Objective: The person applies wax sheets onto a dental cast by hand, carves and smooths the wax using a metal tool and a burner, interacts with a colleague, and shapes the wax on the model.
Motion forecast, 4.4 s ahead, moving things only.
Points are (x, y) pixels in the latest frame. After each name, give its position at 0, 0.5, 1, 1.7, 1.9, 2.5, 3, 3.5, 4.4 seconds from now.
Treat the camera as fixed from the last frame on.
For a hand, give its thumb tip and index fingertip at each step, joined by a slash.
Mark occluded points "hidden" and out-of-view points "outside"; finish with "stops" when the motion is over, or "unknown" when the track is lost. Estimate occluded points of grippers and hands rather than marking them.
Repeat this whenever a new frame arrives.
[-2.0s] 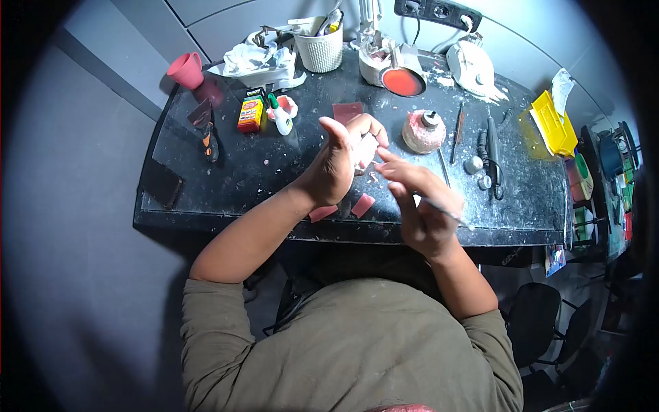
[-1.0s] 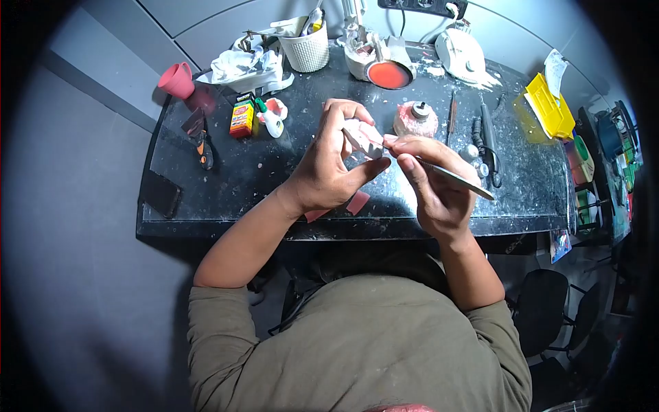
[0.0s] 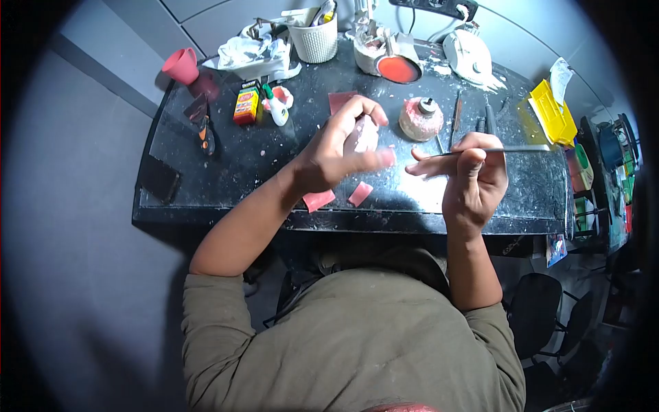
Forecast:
white dental cast with pink wax: (361, 135) (357, 146) (356, 143) (350, 144) (349, 146) (352, 140) (353, 141) (352, 144) (350, 138)
metal wax carving tool: (484, 150) (418, 187) (418, 190) (429, 179) (465, 155) (416, 188) (421, 179) (455, 160) (408, 193)
left hand: (386, 152)/(383, 120) (301, 91)/(381, 148) (307, 93)/(372, 144) (304, 78)/(370, 142) (303, 77)/(375, 146) (293, 83)/(376, 134) (299, 88)/(375, 137) (296, 79)/(375, 141) (297, 81)/(369, 136)
right hand: (479, 157)/(460, 146) (385, 166)/(384, 154) (377, 172)/(376, 162) (388, 171)/(388, 160) (437, 156)/(432, 153) (379, 161)/(379, 146) (385, 157)/(382, 147) (423, 162)/(424, 148) (370, 167)/(367, 152)

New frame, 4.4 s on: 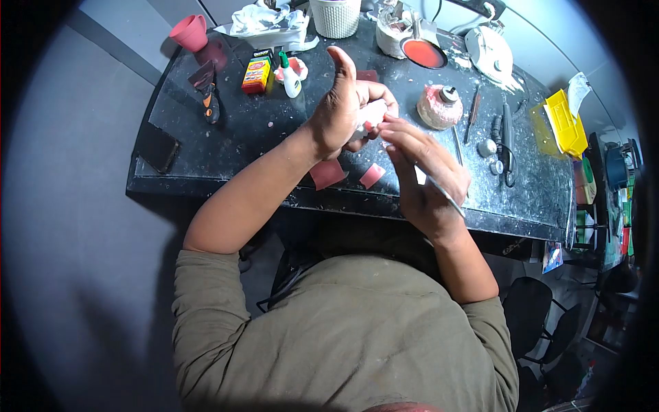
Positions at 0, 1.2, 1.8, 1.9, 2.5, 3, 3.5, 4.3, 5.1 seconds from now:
white dental cast with pink wax: (370, 116) (363, 117) (366, 113) (364, 106) (397, 112) (392, 114) (391, 114) (400, 115) (400, 110)
metal wax carving tool: (429, 180) (478, 154) (482, 159) (480, 160) (475, 190) (458, 183) (454, 180) (466, 179) (478, 177)
left hand: (320, 50)/(389, 117) (322, 41)/(391, 117) (366, 71)/(395, 105) (355, 67)/(390, 91) (412, 134)/(402, 100) (408, 131)/(398, 104) (403, 128)/(395, 105) (411, 133)/(400, 102) (413, 135)/(401, 100)
right hand: (391, 148)/(391, 133) (437, 140)/(438, 139) (441, 143)/(441, 136) (446, 141)/(447, 133) (441, 147)/(450, 135) (424, 146)/(434, 130) (423, 144)/(433, 128) (437, 140)/(443, 127) (447, 132)/(456, 122)

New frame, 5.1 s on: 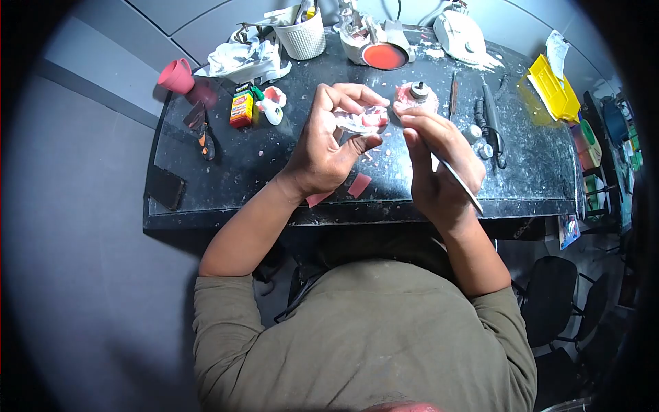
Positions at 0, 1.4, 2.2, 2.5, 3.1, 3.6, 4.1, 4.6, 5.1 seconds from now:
white dental cast with pink wax: (361, 119) (366, 123) (369, 128) (372, 130) (366, 123) (362, 125) (359, 126) (363, 125) (366, 115)
metal wax carving tool: (447, 167) (440, 176) (429, 191) (465, 158) (435, 181) (426, 178) (420, 180) (424, 178) (481, 138)
left hand: (380, 139)/(360, 109) (354, 120)/(386, 89) (349, 112)/(388, 95) (365, 127)/(390, 98) (391, 144)/(356, 111) (389, 146)/(349, 128) (386, 142)/(347, 127) (386, 142)/(350, 125) (364, 120)/(364, 89)
right hand: (407, 130)/(411, 118) (392, 148)/(394, 133) (392, 147)/(393, 133) (428, 130)/(432, 121) (398, 141)/(402, 127) (393, 141)/(394, 129) (389, 142)/(388, 132) (392, 139)/(393, 130) (454, 136)/(455, 119)

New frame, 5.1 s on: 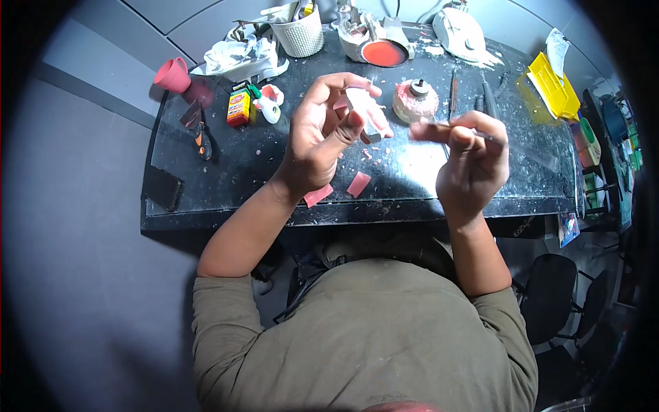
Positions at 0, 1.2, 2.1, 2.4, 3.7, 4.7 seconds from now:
white dental cast with pink wax: (367, 113) (354, 134) (372, 119) (376, 119) (368, 123) (368, 123)
metal wax carving tool: (484, 137) (434, 172) (482, 141) (462, 174) (442, 178) (442, 178)
left hand: (364, 118)/(364, 86) (341, 111)/(376, 113) (354, 110)/(375, 93) (385, 139)/(373, 110) (377, 138)/(363, 114) (382, 141)/(357, 122)
right hand: (456, 135)/(457, 118) (386, 146)/(385, 134) (447, 136)/(442, 126) (429, 139)/(431, 125) (408, 142)/(407, 128) (403, 142)/(407, 126)

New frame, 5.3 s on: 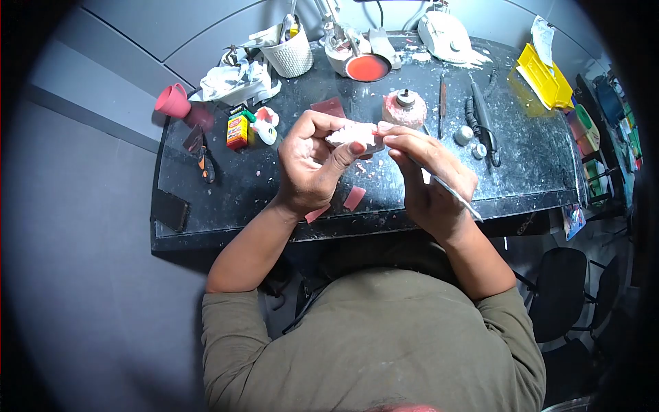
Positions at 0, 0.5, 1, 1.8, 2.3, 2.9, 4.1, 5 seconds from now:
white dental cast with pink wax: (355, 137) (357, 139) (358, 136) (344, 154) (345, 152) (332, 137) (347, 166) (346, 164)
metal wax carving tool: (435, 178) (435, 174) (456, 176) (429, 177) (426, 174) (463, 147) hidden hidden
left hand: (359, 147)/(348, 126) (352, 140)/(351, 124) (357, 150)/(352, 122) (328, 115)/(363, 130) (329, 114)/(360, 125) (312, 99)/(358, 120) (339, 140)/(375, 148) (344, 143)/(368, 150)
right hand: (393, 150)/(392, 136) (398, 148)/(395, 138) (419, 140)/(418, 128) (382, 160)/(377, 151) (381, 159)/(377, 148) (434, 151)/(427, 145) (365, 166)/(367, 151) (362, 168)/(364, 153)

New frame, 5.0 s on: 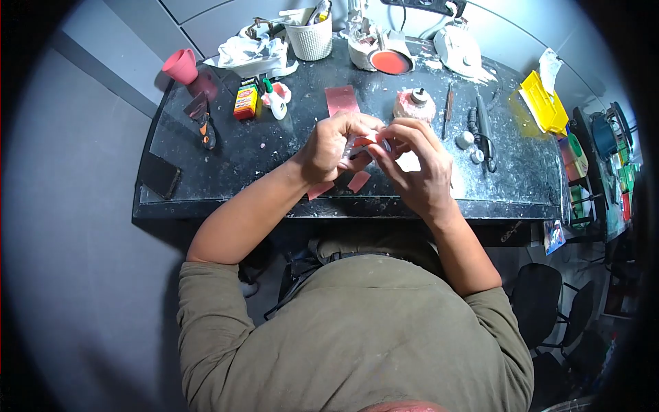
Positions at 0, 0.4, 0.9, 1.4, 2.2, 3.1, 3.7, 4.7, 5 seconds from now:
left hand: (361, 125)/(381, 136) (361, 129)/(382, 143) (366, 138)/(388, 147) (365, 134)/(386, 144) (355, 139)/(374, 137) (356, 144)/(383, 141) (357, 142)/(382, 147) (364, 140)/(383, 155) (361, 133)/(391, 151)
right hand: (377, 149)/(383, 135) (377, 152)/(386, 137) (378, 154)/(385, 143) (377, 152)/(381, 140) (378, 155)/(377, 140) (377, 159)/(371, 142) (379, 155)/(380, 142) (372, 161)/(380, 151) (377, 156)/(386, 146)

